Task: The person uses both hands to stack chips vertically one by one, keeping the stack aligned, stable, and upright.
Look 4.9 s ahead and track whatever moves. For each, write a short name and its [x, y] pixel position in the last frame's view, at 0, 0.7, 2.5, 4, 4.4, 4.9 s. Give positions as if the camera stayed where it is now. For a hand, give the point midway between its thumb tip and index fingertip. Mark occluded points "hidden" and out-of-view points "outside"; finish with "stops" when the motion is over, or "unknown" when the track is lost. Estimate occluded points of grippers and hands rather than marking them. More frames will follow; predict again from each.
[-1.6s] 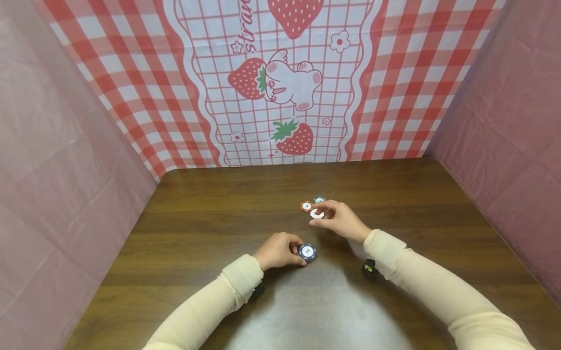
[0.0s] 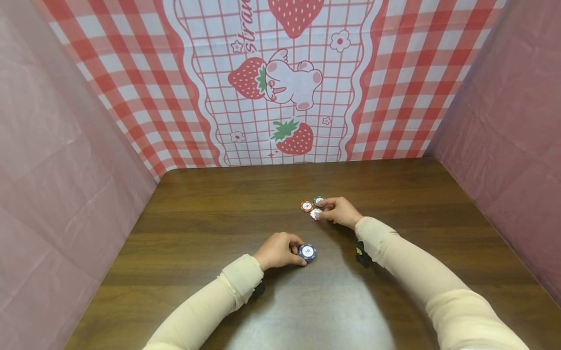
white poker chip: [316, 214] [317, 214] [320, 204] [308, 242] [307, 248] [306, 250]
right hand: [321, 211] [321, 214] [325, 206] [313, 243] [312, 249] [311, 251]

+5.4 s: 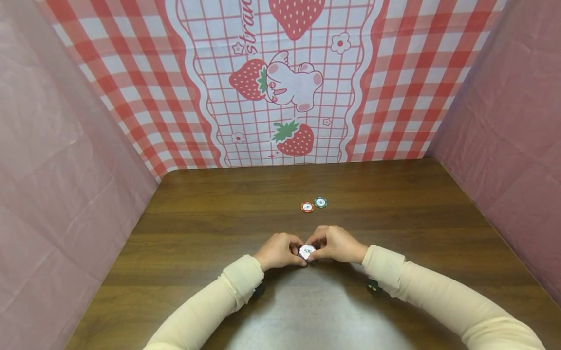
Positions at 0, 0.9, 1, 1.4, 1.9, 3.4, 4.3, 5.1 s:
right hand: [312, 253] [311, 248] [311, 244] [317, 219] [327, 199] [322, 202] stops

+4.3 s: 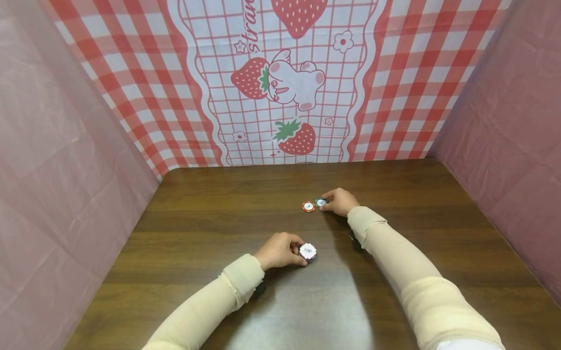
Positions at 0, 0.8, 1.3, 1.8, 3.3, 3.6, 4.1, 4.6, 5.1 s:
green poker chip: [322, 203] [323, 205] [322, 202] [321, 198] [311, 238] [311, 244] [309, 251] stops
right hand: [325, 202] [326, 203] [327, 202] [326, 199] [316, 238] [314, 245] [313, 251] stops

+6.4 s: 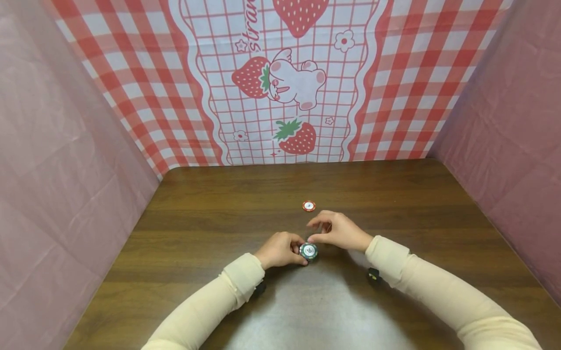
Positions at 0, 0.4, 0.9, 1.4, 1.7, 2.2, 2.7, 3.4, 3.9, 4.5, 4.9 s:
right hand: [313, 233] [311, 212] [316, 199] [316, 200] [315, 202] [314, 205] [313, 205] [313, 205] [313, 207] [315, 201] [317, 200]

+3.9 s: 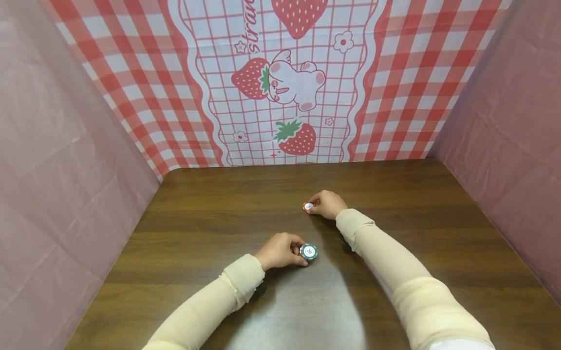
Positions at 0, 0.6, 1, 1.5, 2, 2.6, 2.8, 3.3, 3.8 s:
red poker chip: [309, 207] [311, 200] [311, 200] [312, 211] [311, 237] [312, 250] stops
right hand: [313, 207] [315, 201] [317, 201] [317, 213] [315, 239] [315, 250] stops

